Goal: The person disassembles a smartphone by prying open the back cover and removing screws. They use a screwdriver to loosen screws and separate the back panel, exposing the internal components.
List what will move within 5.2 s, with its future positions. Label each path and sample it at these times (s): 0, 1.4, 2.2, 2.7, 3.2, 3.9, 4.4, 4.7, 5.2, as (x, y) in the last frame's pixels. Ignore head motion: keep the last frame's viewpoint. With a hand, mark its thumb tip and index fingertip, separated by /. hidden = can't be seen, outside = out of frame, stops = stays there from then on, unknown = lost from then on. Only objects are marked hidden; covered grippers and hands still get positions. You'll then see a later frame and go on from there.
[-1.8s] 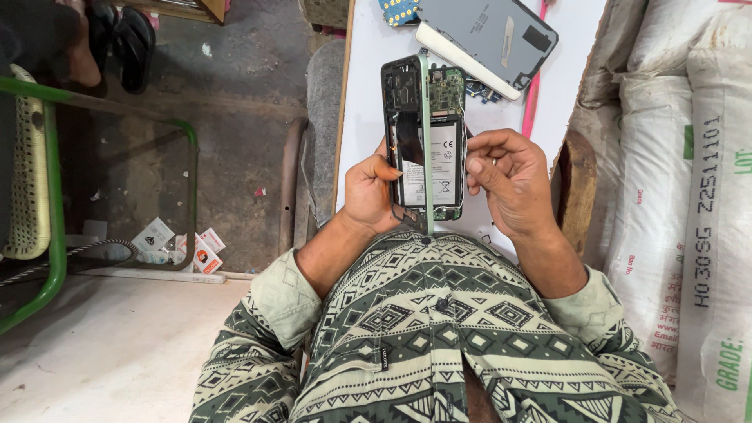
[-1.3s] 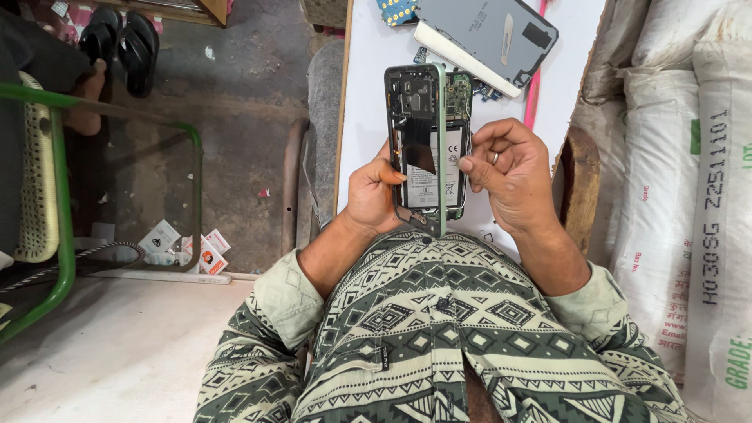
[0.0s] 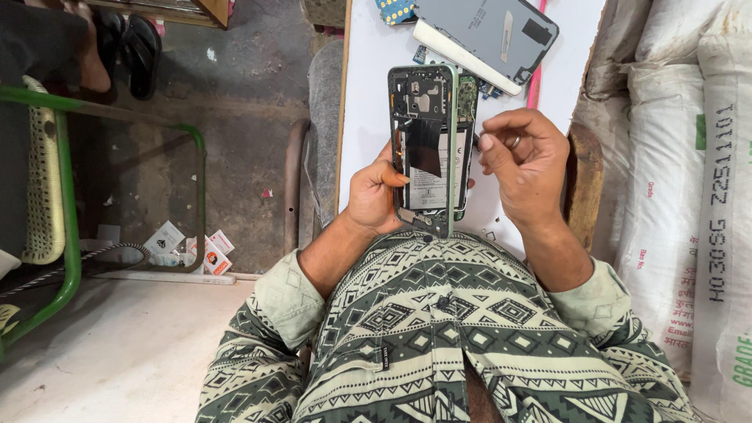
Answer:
opened smartphone with green frame: (429, 149) (432, 148) (415, 138) (415, 136) (420, 136) (429, 144) (430, 147) (431, 146) (432, 153)
left hand: (400, 177)/(437, 125) (395, 173)/(441, 133) (387, 167)/(411, 130) (388, 164)/(416, 130) (390, 164)/(422, 135) (398, 166)/(431, 130) (397, 168)/(431, 133) (399, 172)/(433, 131) (404, 180)/(432, 138)
right hand: (482, 138)/(490, 128) (480, 142)/(480, 129) (457, 190)/(469, 169) (447, 197)/(445, 174) (452, 169)/(442, 155) (460, 145)/(459, 125) (467, 155)/(466, 124) (462, 158)/(483, 126) (475, 146)/(482, 133)

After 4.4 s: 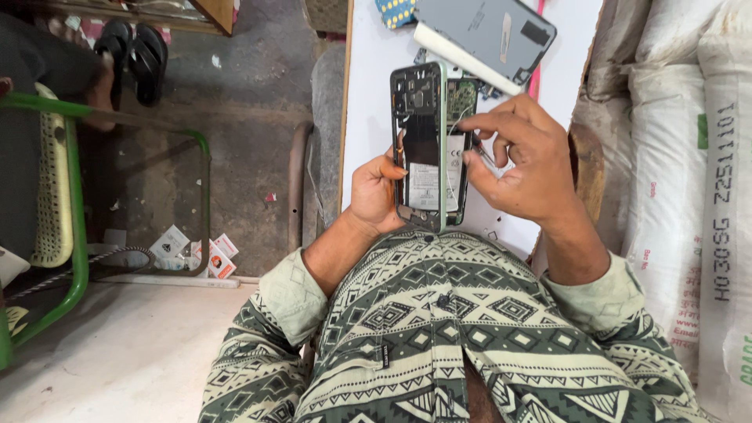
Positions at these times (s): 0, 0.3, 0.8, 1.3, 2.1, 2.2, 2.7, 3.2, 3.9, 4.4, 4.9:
opened smartphone with green frame: (430, 147) (432, 146) (433, 153) (434, 154) (428, 144) (429, 143) (417, 141) (420, 142) (427, 148) (399, 130) (383, 120)
left hand: (398, 168)/(432, 134) (399, 172)/(433, 131) (405, 180)/(433, 138) (411, 168)/(446, 123) (407, 159)/(436, 114) (406, 160)/(437, 114) (392, 164)/(430, 120) (397, 162)/(440, 124) (398, 167)/(441, 126) (374, 157)/(412, 118) (360, 147)/(398, 105)
right hand: (466, 155)/(466, 124) (462, 158)/(482, 126) (474, 145)/(481, 133) (476, 130)/(481, 121) (477, 123)/(476, 112) (475, 124)/(474, 111) (476, 135)/(488, 131) (470, 137)/(466, 109) (476, 138)/(479, 132) (471, 208)/(477, 207) (470, 236)/(474, 233)

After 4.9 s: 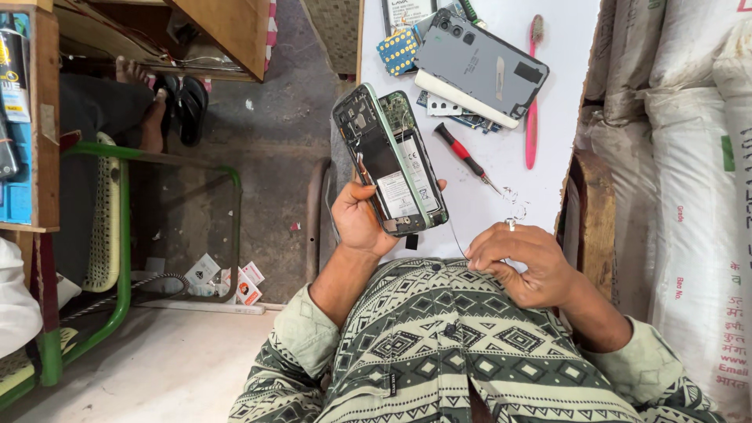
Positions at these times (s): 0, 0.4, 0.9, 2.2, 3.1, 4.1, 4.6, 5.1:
opened smartphone with green frame: (391, 160) (390, 160) (396, 170) (393, 164) (395, 165) (405, 171) (404, 167) (397, 163)
left hand: (370, 184)/(405, 145) (367, 186)/(403, 145) (371, 196)/(410, 150) (371, 191)/(394, 160) (376, 196)/(393, 156) (388, 199)/(404, 161) (385, 199)/(401, 157) (380, 189)/(408, 152)
right hand: (477, 267)/(481, 264) (482, 257)/(480, 254) (533, 167)/(530, 171) (452, 218)/(451, 204) (455, 216)/(451, 206) (458, 212)/(460, 209) (461, 208)/(460, 199) (467, 174)/(481, 155)

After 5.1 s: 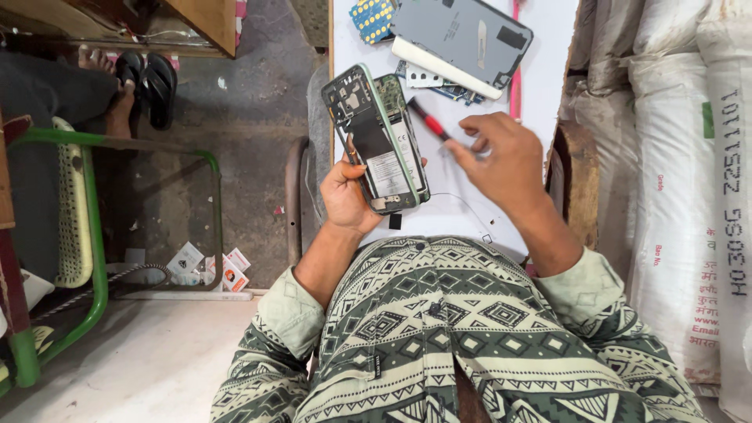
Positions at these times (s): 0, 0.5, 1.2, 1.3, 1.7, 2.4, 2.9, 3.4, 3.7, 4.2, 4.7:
red and black screwdriver: (436, 127) (481, 120) (475, 172) (474, 173) (473, 173) (483, 169) (484, 171) (491, 182) (493, 181) (492, 182) (478, 196)
right hand: (449, 147)/(463, 127) (476, 143)/(479, 142) (446, 184)/(453, 169) (444, 186)/(451, 170) (444, 186)/(452, 170) (447, 183)/(458, 166) (449, 186)/(460, 167) (452, 188)/(465, 173) (453, 188)/(468, 173) (454, 187)/(469, 174) (445, 194)/(460, 183)

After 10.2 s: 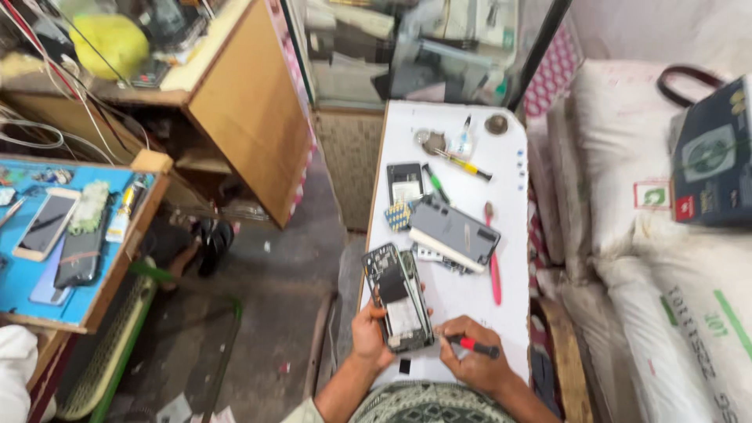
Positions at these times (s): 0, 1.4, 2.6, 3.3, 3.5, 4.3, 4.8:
red and black screwdriver: (466, 343) (475, 350) (468, 344) (460, 311) (450, 319) (432, 314) hidden
left hand: (383, 308)/(405, 275) (378, 318)/(410, 285) (383, 320)/(411, 287) (377, 317)/(408, 284) (377, 316)/(409, 286) (379, 326)/(402, 298) (382, 331)/(405, 301)
right hand: (441, 340)/(450, 333) (443, 340)/(446, 330) (439, 338)/(442, 331) (463, 339)/(467, 330) (452, 348)/(464, 340) (431, 332)/(432, 306) (432, 321)/(432, 322)

